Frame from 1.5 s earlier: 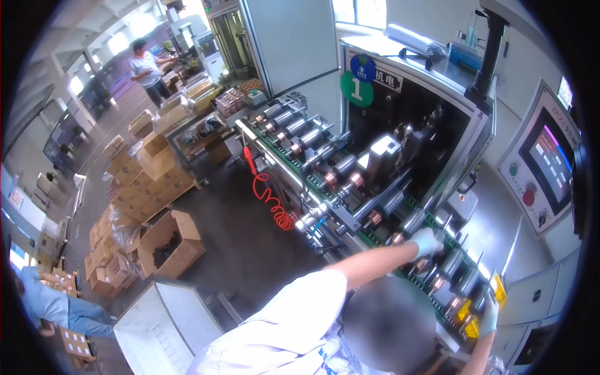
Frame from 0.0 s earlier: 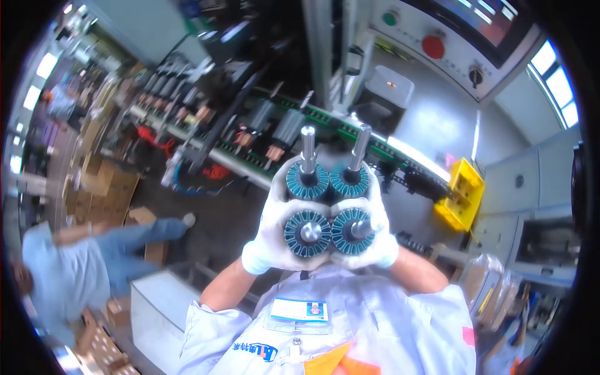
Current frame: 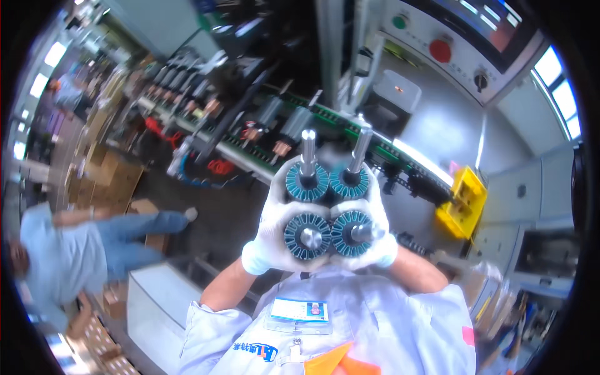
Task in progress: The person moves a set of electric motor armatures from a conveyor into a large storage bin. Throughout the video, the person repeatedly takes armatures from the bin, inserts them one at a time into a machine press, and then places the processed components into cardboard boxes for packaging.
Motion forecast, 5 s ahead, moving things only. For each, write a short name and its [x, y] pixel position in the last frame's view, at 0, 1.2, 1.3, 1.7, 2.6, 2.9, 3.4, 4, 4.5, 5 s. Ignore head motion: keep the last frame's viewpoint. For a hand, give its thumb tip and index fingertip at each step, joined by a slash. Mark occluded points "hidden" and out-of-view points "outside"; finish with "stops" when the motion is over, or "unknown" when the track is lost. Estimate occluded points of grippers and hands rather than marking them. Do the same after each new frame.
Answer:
bunch of four motor armatures: [330, 208] [192, 354] [185, 354] [177, 351] [229, 328] [230, 323] [227, 328] hidden hidden hidden
left hand: [326, 255]/[328, 215] [214, 363]/[192, 357] [205, 360]/[188, 355] [177, 356]/[177, 352] [229, 331]/[233, 330] [236, 328]/[245, 330] [238, 332]/[238, 337] [168, 336]/[167, 340] [110, 164]/[110, 159] [132, 86]/[133, 84]
right hand: [332, 260]/[332, 211] [217, 365]/[196, 351] [200, 364]/[188, 349] [172, 349]/[172, 346] [222, 332]/[224, 322] [218, 324]/[216, 314] [213, 322]/[211, 323] [161, 314]/[161, 316] [109, 156]/[111, 151] [120, 98]/[124, 93]

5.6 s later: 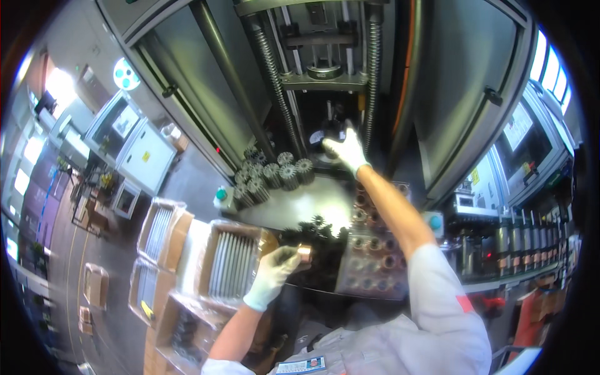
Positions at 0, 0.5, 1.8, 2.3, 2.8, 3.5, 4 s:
copper commutator: [304, 253] [300, 174] [327, 150] hidden hidden hidden hidden
assembled rotor with shaft: [333, 134] [327, 167] hidden hidden hidden hidden hidden
black toothed end cap: hidden hidden hidden [321, 220] [322, 223] [331, 181] [336, 123]
left hand: [299, 257]/[302, 255] [300, 175]/[296, 170] [336, 160]/[329, 147] [216, 211]/[222, 197] [252, 201]/[253, 186] [249, 210]/[245, 197] [255, 210]/[245, 202]
right hand: [325, 142]/[349, 121] [322, 185]/[332, 164] [402, 238]/[404, 220] [320, 222]/[321, 222] [322, 231]/[320, 222] [334, 187]/[331, 174] [343, 124]/[341, 113]

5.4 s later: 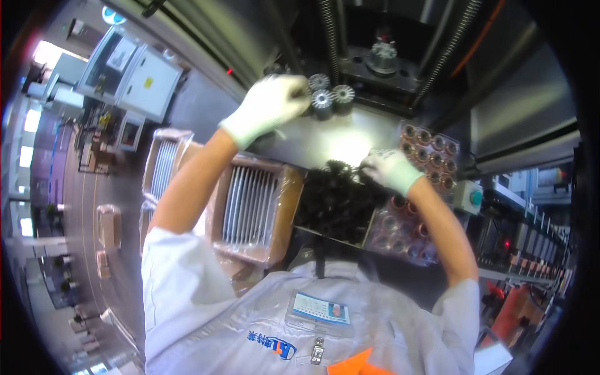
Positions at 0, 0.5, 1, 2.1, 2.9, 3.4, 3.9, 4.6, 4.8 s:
black toothed end cap: [367, 169] [365, 151] [385, 41] hidden hidden hidden hidden hidden hidden
steel shaft: hidden [266, 200] [265, 200] outside hidden hidden hidden hidden hidden
copper commutator: hidden hidden hidden hidden hidden [436, 207] [261, 300] [214, 322] [214, 320]
slotted steel rotor cores: hidden hidden hidden hidden hidden hidden [191, 321] [198, 304] [188, 298]
left hand: [307, 100]/[301, 98] [278, 185]/[271, 178] [275, 191]/[267, 181] outside [402, 228]/[410, 214] [417, 225]/[421, 215] [265, 308]/[262, 297] [219, 323]/[211, 325] [219, 322]/[212, 323]
right hand: [365, 171]/[366, 165] [373, 151]/[369, 137] [396, 48]/[392, 36] [444, 211]/[445, 198] [468, 210]/[470, 197] [446, 222]/[445, 210] [268, 280]/[250, 282] [225, 299]/[215, 298] [217, 297]/[206, 294]

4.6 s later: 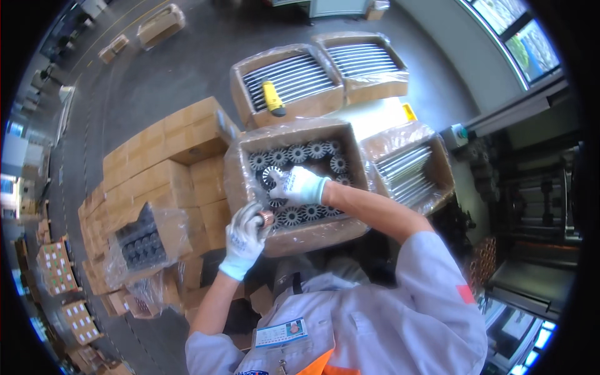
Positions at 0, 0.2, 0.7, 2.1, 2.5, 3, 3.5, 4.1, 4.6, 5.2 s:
slotted steel rotor core: hidden hidden hidden hidden hidden hidden [506, 210] [520, 210] [516, 248] [468, 340]
steel shaft: hidden hidden hidden hidden hidden hidden hidden hidden [518, 226] [473, 329]
copper commutator: [265, 218] [266, 216] [276, 192] [262, 179] [311, 158] [439, 223] [464, 216] [487, 202] [505, 193] [499, 186]
slotted steel rotor cores: [274, 183] [314, 174] [472, 168] hidden hidden hidden hidden hidden hidden hidden
slotted steel rotor cores: [285, 217] [285, 217] [285, 217] [290, 198] [454, 182] [482, 183] [485, 184] hidden hidden hidden
left hand: [269, 225]/[259, 220] [266, 223]/[261, 217] [279, 199]/[269, 193] [264, 188]/[257, 180] [312, 167]/[307, 160] [439, 225]/[438, 216] [463, 218]/[461, 215] [487, 202]/[486, 198] [501, 200]/[503, 198] [497, 191]/[498, 185]
right hand: [287, 204]/[277, 193] [310, 200]/[305, 187] [454, 172]/[465, 167] [302, 200]/[299, 200] [454, 196]/[452, 176] [483, 186]/[479, 176] [504, 202]/[508, 214] [520, 194]/[516, 201] [507, 238]/[500, 236] [459, 334]/[461, 342]

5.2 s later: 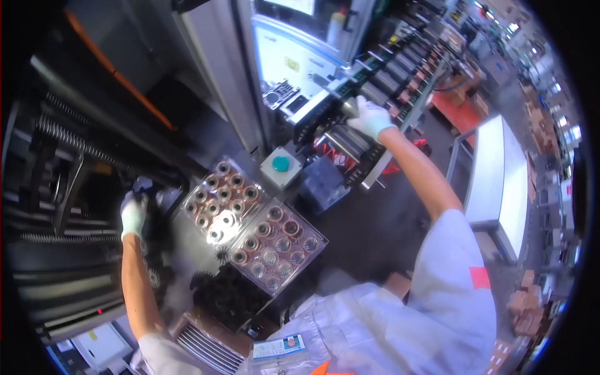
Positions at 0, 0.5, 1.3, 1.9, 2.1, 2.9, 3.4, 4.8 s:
black toothed end cap: hidden [214, 263] [196, 278] [168, 238] [112, 194] hidden hidden hidden
slotted steel rotor core: [151, 316] [151, 316] [158, 312] [161, 313] [153, 304] [104, 184] [120, 192] [131, 186]
black toothed end cap: hidden hidden hidden [182, 272] [182, 272] [180, 269] [177, 260] [106, 190]
left hand: [144, 195]/[138, 195] [159, 199]/[145, 192] [168, 316]/[153, 311] [174, 319]/[163, 318] [164, 313]/[151, 315] [115, 191]/[101, 188] [130, 198]/[113, 188] [234, 344]/[234, 339]
right hand: [350, 122]/[360, 104] [245, 254]/[228, 245] [209, 275]/[199, 267] [179, 230]/[172, 226] [127, 189]/[117, 175] [201, 264]/[186, 258] [203, 251]/[188, 248] [123, 170]/[117, 170]

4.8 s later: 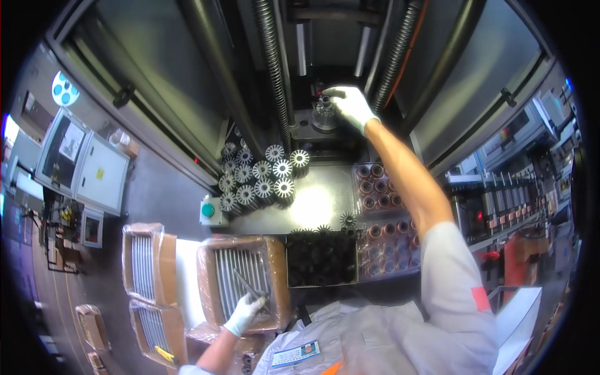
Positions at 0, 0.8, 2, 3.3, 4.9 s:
steel shaft: [250, 291] [322, 55] hidden hidden hidden
copper commutator: hidden hidden [410, 240] outside outside
left hand: [264, 299]/[264, 295] [339, 63]/[338, 68] [406, 254]/[411, 244] outside outside
right hand: [333, 101]/[324, 95] [416, 208]/[411, 194] [443, 219]/[442, 205] [253, 356]/[255, 358] [234, 335]/[228, 335]

